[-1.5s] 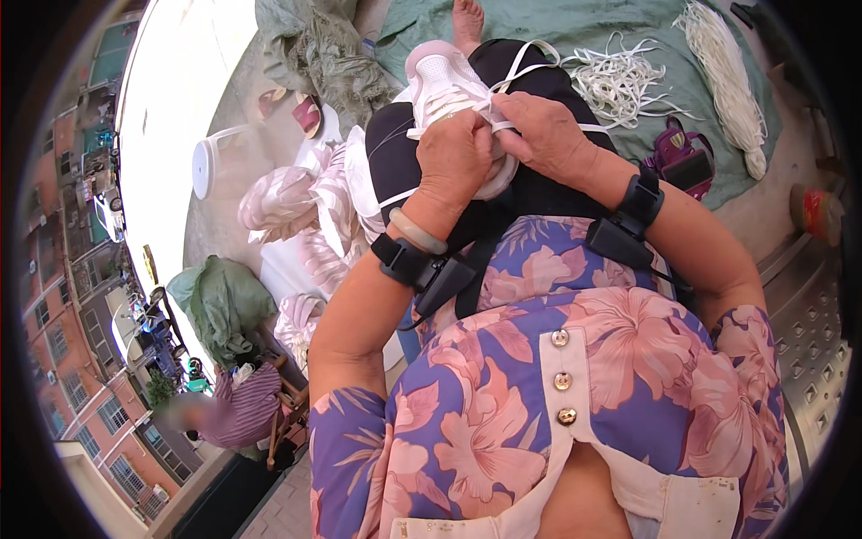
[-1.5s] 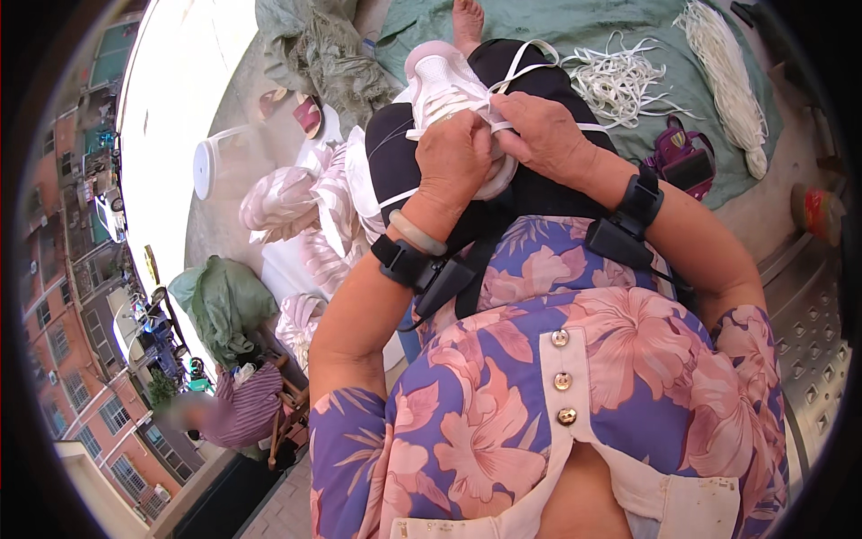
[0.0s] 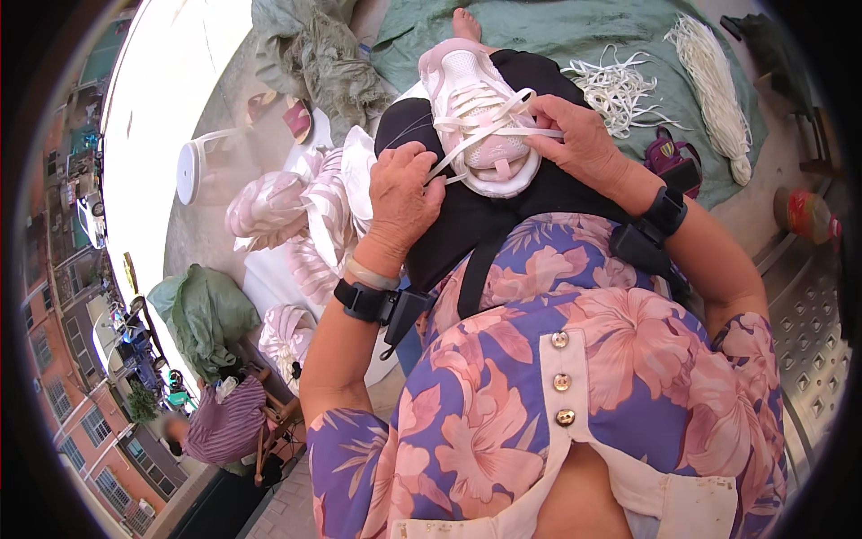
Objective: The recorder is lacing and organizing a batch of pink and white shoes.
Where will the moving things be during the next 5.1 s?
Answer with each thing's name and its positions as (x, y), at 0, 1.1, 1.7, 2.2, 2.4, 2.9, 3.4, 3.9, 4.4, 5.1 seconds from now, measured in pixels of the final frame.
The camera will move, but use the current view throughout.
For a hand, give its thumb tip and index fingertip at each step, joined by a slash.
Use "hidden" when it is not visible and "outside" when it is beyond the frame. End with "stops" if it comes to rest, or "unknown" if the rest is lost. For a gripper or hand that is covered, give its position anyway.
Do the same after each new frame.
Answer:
white shoelace: (485, 121) (492, 116) (515, 100) (517, 99) (515, 99) (512, 101) (518, 101) (509, 117) (485, 121) (469, 112)
left hand: (434, 171)/(430, 156) (408, 189)/(410, 213) (521, 146)/(519, 134) (520, 146)/(520, 135) (521, 143)/(521, 132) (517, 137)/(515, 123) (517, 134)/(515, 145) (452, 198)/(453, 209) (385, 140)/(395, 153) (464, 125)/(463, 126)
right hand: (537, 136)/(534, 106) (604, 121)/(610, 147) (540, 109)/(536, 121) (535, 115)/(530, 123) (527, 124)/(532, 120) (526, 125)/(529, 126) (530, 108)/(536, 118) (545, 107)/(549, 111) (535, 146)/(532, 151) (498, 146)/(495, 156)

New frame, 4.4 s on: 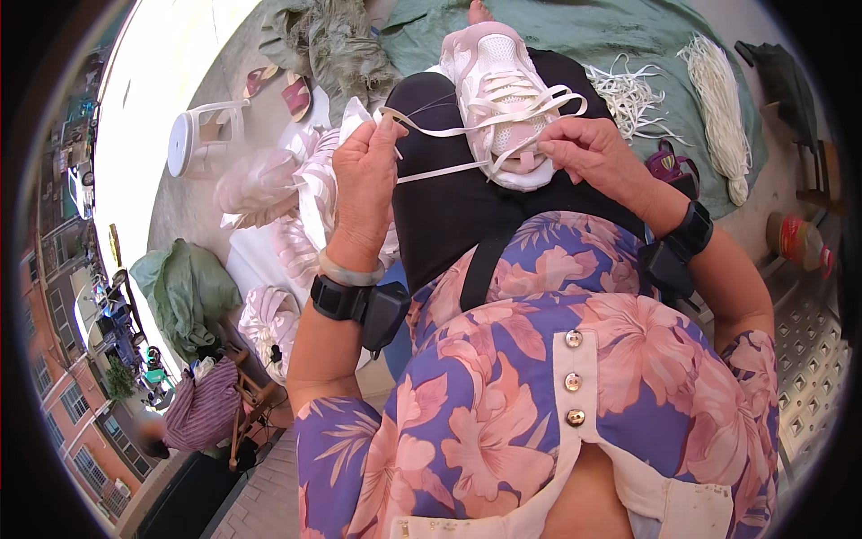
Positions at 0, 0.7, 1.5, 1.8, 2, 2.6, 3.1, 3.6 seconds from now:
pink and white shoe upper: (501, 106) (500, 101) (498, 102) (504, 104) (504, 104) (504, 104) (506, 101) (480, 104)
white shoelace: (512, 112) (492, 102) (498, 103) (496, 113) (501, 110) (456, 113) stops
pink and white shoe upper: (356, 121) (356, 121) (356, 121) (356, 121) (356, 121) (368, 151) (320, 143) (347, 123)
left hand: (395, 121)/(403, 135) (475, 115)/(475, 116) (476, 111)/(472, 116) (463, 120)/(461, 124) (439, 122)/(439, 125) (365, 186)/(354, 185) (295, 184)/(280, 174) (325, 174)/(334, 174)
right hand: (548, 144)/(543, 149) (508, 140)/(504, 150) (503, 139)/(499, 149) (579, 169)/(584, 179) (609, 167)/(611, 176) (597, 141)/(597, 147) (568, 136)/(570, 120) (535, 120)/(543, 111)

